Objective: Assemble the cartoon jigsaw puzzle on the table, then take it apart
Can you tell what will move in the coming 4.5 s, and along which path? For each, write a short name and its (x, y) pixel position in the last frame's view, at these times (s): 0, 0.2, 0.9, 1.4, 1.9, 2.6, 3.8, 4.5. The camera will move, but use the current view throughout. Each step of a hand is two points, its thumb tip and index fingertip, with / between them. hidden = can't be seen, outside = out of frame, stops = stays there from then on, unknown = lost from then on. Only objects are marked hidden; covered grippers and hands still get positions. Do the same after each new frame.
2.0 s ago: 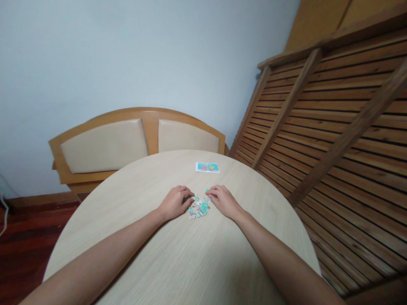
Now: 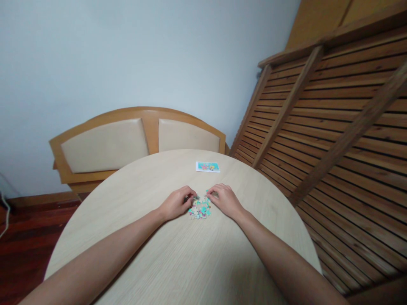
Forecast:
left hand: (192, 199)/(196, 198) (192, 199)/(196, 198) (195, 196)/(197, 196) (192, 200)/(196, 198) (196, 203)/(201, 199) (198, 206)/(203, 203) (194, 199)/(199, 198) (193, 198)/(197, 199)
right hand: (208, 195)/(208, 196) (208, 196)/(207, 198) (203, 197)/(202, 198) (217, 193)/(215, 195) (206, 199)/(204, 196) (214, 203)/(215, 204) (206, 203)/(202, 199) (223, 192)/(221, 192)

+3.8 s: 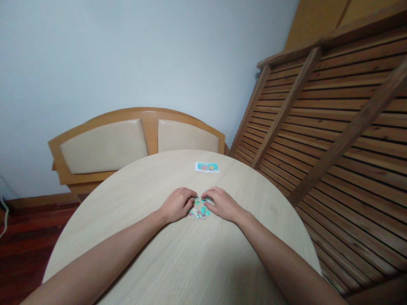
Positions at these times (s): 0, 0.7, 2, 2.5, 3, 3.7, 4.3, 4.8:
pile of small jigsaw pieces: (200, 209) (200, 209) (200, 209) (200, 209) (193, 207) stops
left hand: (193, 200)/(198, 199) (192, 198)/(196, 200) (194, 199)/(199, 200) (180, 190)/(185, 187) (183, 190)/(187, 189) (186, 196)/(189, 199) (187, 197)/(191, 196) (189, 198)/(191, 196)
right hand: (205, 203)/(201, 200) (222, 192)/(220, 192) (199, 199)/(198, 199) (204, 197)/(205, 200) (197, 200)/(191, 196) (195, 205)/(192, 196) (196, 203)/(193, 197) (192, 209)/(186, 199)

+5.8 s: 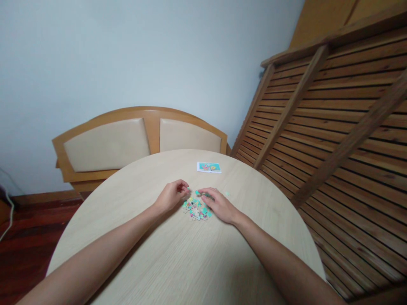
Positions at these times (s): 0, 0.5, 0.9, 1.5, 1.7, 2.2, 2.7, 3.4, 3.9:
turquoise jigsaw piece: hidden hidden hidden hidden hidden (198, 210) (209, 228) stops
left hand: (190, 192)/(189, 189) (181, 201)/(184, 204) (185, 207)/(189, 203) (186, 206)/(191, 205) (186, 207)/(192, 204) (182, 199)/(185, 197) (182, 205)/(182, 203) (182, 211)/(182, 210) (183, 221)/(184, 218)
right hand: (201, 197)/(197, 193) (201, 200)/(198, 196) (196, 216)/(195, 210) (200, 231)/(201, 233) (196, 214)/(194, 209) (198, 210)/(196, 212) (216, 225)/(214, 230) (211, 210)/(210, 210) (201, 212)/(201, 211)

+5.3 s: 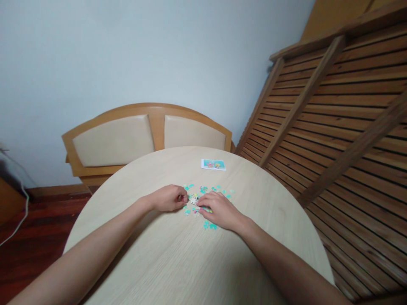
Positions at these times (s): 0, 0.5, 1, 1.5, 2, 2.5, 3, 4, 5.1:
left hand: (184, 203)/(185, 205) (193, 200)/(194, 202) (189, 203)/(192, 205) (190, 203)/(193, 206) (190, 197)/(193, 198) (190, 189)/(190, 190) (199, 213)/(199, 211) (199, 217)/(197, 212) (197, 208)/(198, 206)
right hand: (199, 210)/(196, 208) (204, 200)/(203, 204) (207, 200)/(206, 203) (196, 213)/(193, 210) (200, 208)/(196, 207) (227, 194)/(224, 195) (233, 198)/(230, 197) (234, 200)/(233, 201) (214, 206)/(211, 189)

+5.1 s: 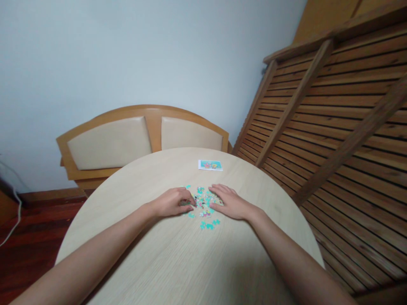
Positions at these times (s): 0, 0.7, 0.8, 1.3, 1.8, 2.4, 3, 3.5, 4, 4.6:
pile of small jigsaw pieces: (203, 202) (203, 202) (203, 202) (203, 202) (203, 202) (203, 202) (198, 205) (195, 200) (195, 193) (208, 188)
left hand: (193, 209)/(195, 207) (201, 224)/(210, 220) (201, 224)/(210, 222) (199, 218)/(202, 218) (198, 216)/(200, 218) (197, 217)/(198, 219) (192, 201)/(191, 188) (187, 190)/(191, 184) (196, 210)/(194, 187) (208, 186)/(202, 176)
right hand: (211, 206)/(208, 190) (214, 222)/(209, 207) (214, 221)/(211, 212) (216, 218)/(215, 216) (210, 216)/(211, 215) (209, 217)/(210, 215) (198, 221)/(197, 197) (185, 219)/(186, 197) (193, 194)/(194, 180) (209, 202)/(214, 179)

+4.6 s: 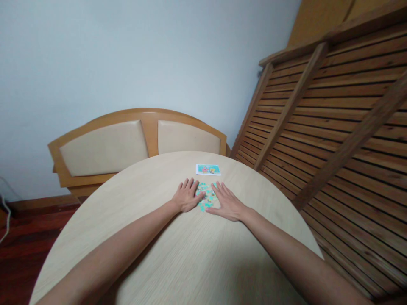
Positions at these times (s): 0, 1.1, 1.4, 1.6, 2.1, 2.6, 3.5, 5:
pile of small jigsaw pieces: (205, 196) (196, 189) (200, 188) (201, 188) (201, 188) (197, 188) stops
left hand: (205, 193)/(199, 181) (192, 199)/(192, 185) (198, 195)/(198, 183) (198, 198)/(202, 194) (194, 196)/(198, 195) (188, 189)/(192, 188) (192, 196)/(195, 195) (192, 196)/(196, 185)
right hand: (206, 211)/(212, 185) (195, 191)/(195, 180) (202, 195)/(200, 191) (203, 193)/(202, 194) (218, 188)/(218, 190) (197, 201)/(193, 194) (198, 204)/(192, 200) (197, 192)/(204, 179)

